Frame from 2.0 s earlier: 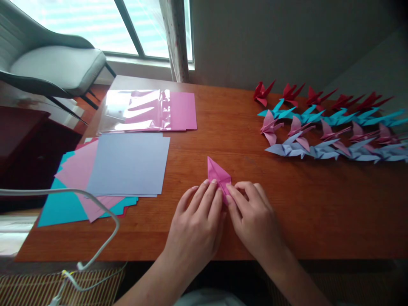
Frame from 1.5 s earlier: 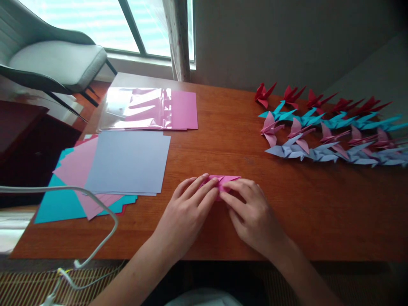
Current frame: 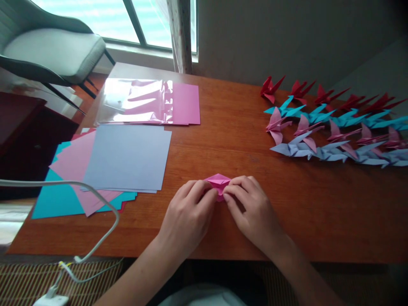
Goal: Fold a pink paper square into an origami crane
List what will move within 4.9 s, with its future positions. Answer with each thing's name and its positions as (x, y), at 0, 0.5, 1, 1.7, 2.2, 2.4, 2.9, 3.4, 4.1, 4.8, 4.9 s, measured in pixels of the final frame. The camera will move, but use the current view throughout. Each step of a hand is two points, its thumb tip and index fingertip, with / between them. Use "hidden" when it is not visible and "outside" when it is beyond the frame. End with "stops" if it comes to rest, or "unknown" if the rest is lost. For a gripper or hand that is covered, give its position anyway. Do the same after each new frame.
left hand: (216, 198)/(219, 196) (216, 191)/(218, 194) (216, 192)/(218, 194) (216, 190)/(216, 195) (216, 190)/(217, 194) (217, 190)/(217, 195) (213, 191)/(216, 192) (205, 195)/(217, 189) (220, 228)/(227, 203) (222, 223)/(222, 196) (220, 222)/(220, 194)
right hand: (228, 194)/(223, 196) (227, 191)/(224, 196) (226, 191)/(223, 194) (226, 191)/(223, 195) (225, 190)/(222, 193) (225, 190)/(222, 193) (237, 193)/(226, 193) (239, 195)/(226, 194) (230, 192)/(218, 182) (225, 199)/(221, 188) (227, 202)/(221, 192)

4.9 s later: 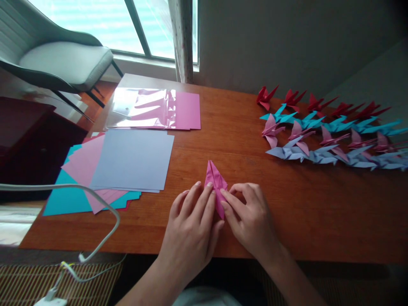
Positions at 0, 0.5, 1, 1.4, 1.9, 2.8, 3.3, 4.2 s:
folded pink origami paper: (216, 184) (219, 181) (227, 195) (220, 194) (220, 187) (223, 186) stops
left hand: (219, 220)/(219, 193) (217, 214)/(222, 190) (213, 214)/(227, 199) (207, 200)/(215, 185) (214, 219)/(225, 199) (216, 202)/(221, 197) (217, 198)/(220, 195) (218, 191)/(220, 193)
right hand: (226, 202)/(220, 192) (234, 203)/(223, 192) (234, 199)/(227, 196) (229, 191)/(227, 186) (227, 186)/(225, 177) (231, 203)/(222, 200) (230, 195)/(224, 197) (231, 193)/(228, 195)

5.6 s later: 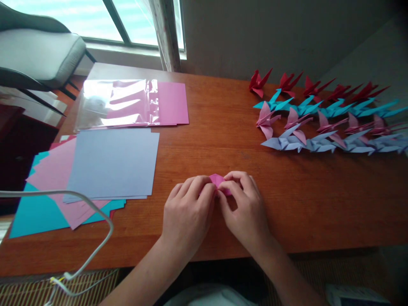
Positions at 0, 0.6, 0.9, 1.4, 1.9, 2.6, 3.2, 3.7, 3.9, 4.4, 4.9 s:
folded pink origami paper: (218, 182) (219, 185) (218, 185) (215, 185) (211, 188) (210, 194) (213, 191) stops
left hand: (214, 192)/(214, 192) (213, 191)/(214, 192) (210, 192)/(214, 192) (197, 202)/(215, 190) (210, 230)/(215, 207) (206, 219)/(203, 193) (203, 211)/(211, 188) (202, 216)/(212, 197) (204, 211)/(212, 198) (204, 206)/(210, 201) (203, 203)/(210, 197)
right hand: (223, 191)/(220, 192) (234, 192)/(221, 190) (230, 192)/(221, 190) (229, 191)/(220, 186) (225, 199)/(217, 180) (220, 206)/(218, 207) (220, 205)/(208, 197) (220, 206)/(213, 200) (221, 208)/(215, 202) (222, 201)/(216, 201) (220, 201)/(215, 202)

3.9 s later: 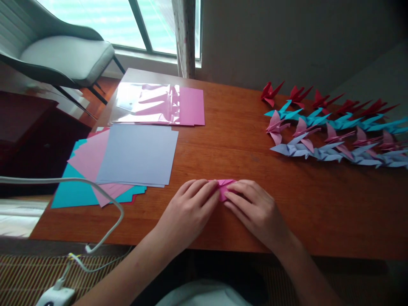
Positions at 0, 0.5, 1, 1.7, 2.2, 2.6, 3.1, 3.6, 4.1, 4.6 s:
left hand: (215, 203)/(221, 193) (215, 199)/(220, 195) (214, 196)/(220, 191) (220, 192)/(222, 189) (220, 191)/(220, 190) (219, 190)/(220, 190) (220, 189)/(219, 190) (219, 189)/(219, 191) (219, 190)/(221, 189) (207, 197)/(220, 189)
right hand: (230, 202)/(224, 196) (231, 196)/(225, 195) (229, 196)/(225, 196) (230, 190)/(228, 192) (230, 190)/(227, 192) (230, 189)/(228, 192) (230, 190)/(227, 193) (241, 191)/(230, 191) (232, 188)/(229, 188) (233, 188)/(230, 185)

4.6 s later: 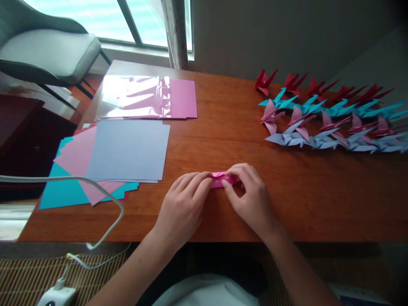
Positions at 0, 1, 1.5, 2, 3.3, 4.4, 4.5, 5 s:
folded pink origami paper: (219, 179) (218, 184) (214, 174) (215, 183) (218, 179) (214, 174) (212, 174) (209, 172)
left hand: (202, 191)/(215, 182) (194, 186)/(195, 166) (215, 179)/(217, 181) (210, 180)/(211, 188) (218, 190)/(216, 193) (212, 187)/(213, 193) (210, 188)/(210, 194) (210, 187)/(215, 186)
right hand: (228, 180)/(225, 177) (227, 180)/(224, 181) (226, 176)/(226, 174) (218, 184)/(216, 187) (224, 181)/(219, 183) (223, 185)/(218, 186) (220, 187)/(215, 187) (219, 187)/(213, 180)

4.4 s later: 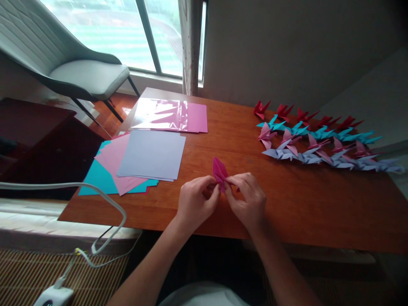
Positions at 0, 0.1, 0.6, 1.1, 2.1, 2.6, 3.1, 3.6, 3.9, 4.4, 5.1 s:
folded pink origami paper: (221, 175) (219, 174) (217, 172) (220, 173) (220, 173) (221, 174) (220, 176) (221, 176) (236, 180) (234, 177) (231, 175)
left hand: (219, 186)/(219, 191) (217, 186)/(217, 192) (218, 185)/(222, 185) (217, 183)/(221, 186) (221, 185)/(225, 186) (220, 184)/(224, 184) (217, 184)/(221, 182) (217, 185)/(226, 181) (223, 190)/(231, 186) (225, 189)/(227, 184) (220, 185)/(221, 181)

